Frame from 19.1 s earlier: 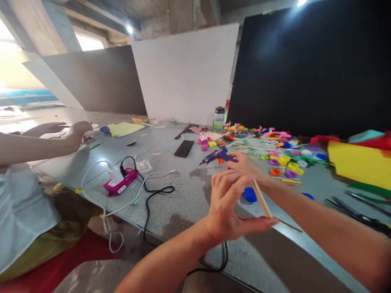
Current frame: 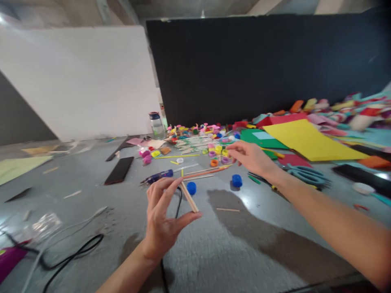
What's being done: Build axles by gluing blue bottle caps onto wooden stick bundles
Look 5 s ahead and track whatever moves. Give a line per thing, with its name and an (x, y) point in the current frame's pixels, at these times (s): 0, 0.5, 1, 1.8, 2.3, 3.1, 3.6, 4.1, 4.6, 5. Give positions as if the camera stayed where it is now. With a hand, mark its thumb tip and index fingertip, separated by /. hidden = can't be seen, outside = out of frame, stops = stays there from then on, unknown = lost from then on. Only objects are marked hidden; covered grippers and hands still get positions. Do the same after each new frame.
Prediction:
wooden stick bundle: (189, 197) (201, 203) (212, 211) (216, 215) (216, 217) (217, 218) (217, 217) (214, 212) (212, 205) (217, 204)
single short wooden stick: (228, 210) (228, 210) (231, 208) (219, 215) (218, 216) (220, 216) (219, 216) hidden hidden hidden
left hand: (202, 212)/(185, 179) (212, 220)/(198, 185) (226, 233)/(208, 193) (229, 236)/(212, 196) (230, 240)/(214, 197) (229, 240)/(214, 200) (229, 241)/(213, 200) (227, 233)/(209, 195) (218, 211)/(206, 193) (226, 215)/(212, 191)
right hand: (229, 155)/(224, 156) (233, 195)/(232, 192) (227, 205)/(233, 213) (214, 210)/(221, 219) (215, 212)/(221, 221) (216, 213)/(225, 223) (215, 211)/(225, 223) (220, 205)/(224, 219) (217, 223)/(219, 223) (225, 218)/(227, 219)

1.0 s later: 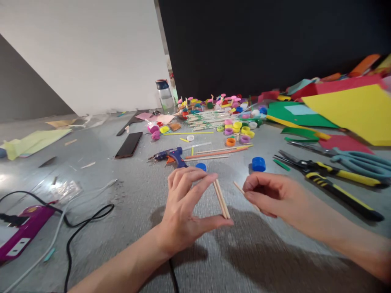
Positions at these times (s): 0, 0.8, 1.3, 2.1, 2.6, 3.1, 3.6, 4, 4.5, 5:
wooden stick bundle: (221, 199) (226, 202) (225, 204) (227, 205) (226, 205) (224, 198) (224, 192) (232, 192) (249, 200) (245, 190)
single short wooden stick: (246, 196) (230, 203) (229, 204) (231, 205) (230, 204) hidden hidden hidden hidden hidden
left hand: (237, 225)/(218, 177) (241, 228)/(223, 180) (242, 233)/(226, 182) (240, 232)/(225, 185) (240, 233)/(224, 185) (238, 224)/(219, 179) (229, 197)/(215, 176) (238, 202)/(223, 174) (238, 201)/(241, 186) (233, 194)/(232, 190)
right hand: (241, 192)/(248, 202) (224, 197)/(232, 207) (225, 199)/(232, 209) (227, 201)/(236, 213) (226, 199)/(237, 212) (232, 192)/(236, 207) (227, 214)/(228, 211) (238, 208)/(240, 208) (259, 211)/(255, 203) (261, 180)/(245, 177)

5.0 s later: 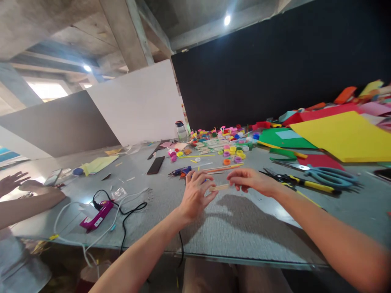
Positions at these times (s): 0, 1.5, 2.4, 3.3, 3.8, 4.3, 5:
wooden stick bundle: (222, 187) (225, 196) stops
left hand: (217, 191)/(216, 188) (220, 196)/(220, 199) (190, 178)/(191, 178) (299, 198)/(283, 162) outside outside/(381, 269) (200, 188)/(203, 175)
right hand: (228, 180)/(227, 182) (233, 195)/(233, 197) (235, 165)/(238, 165) (324, 203)/(308, 200) unknown

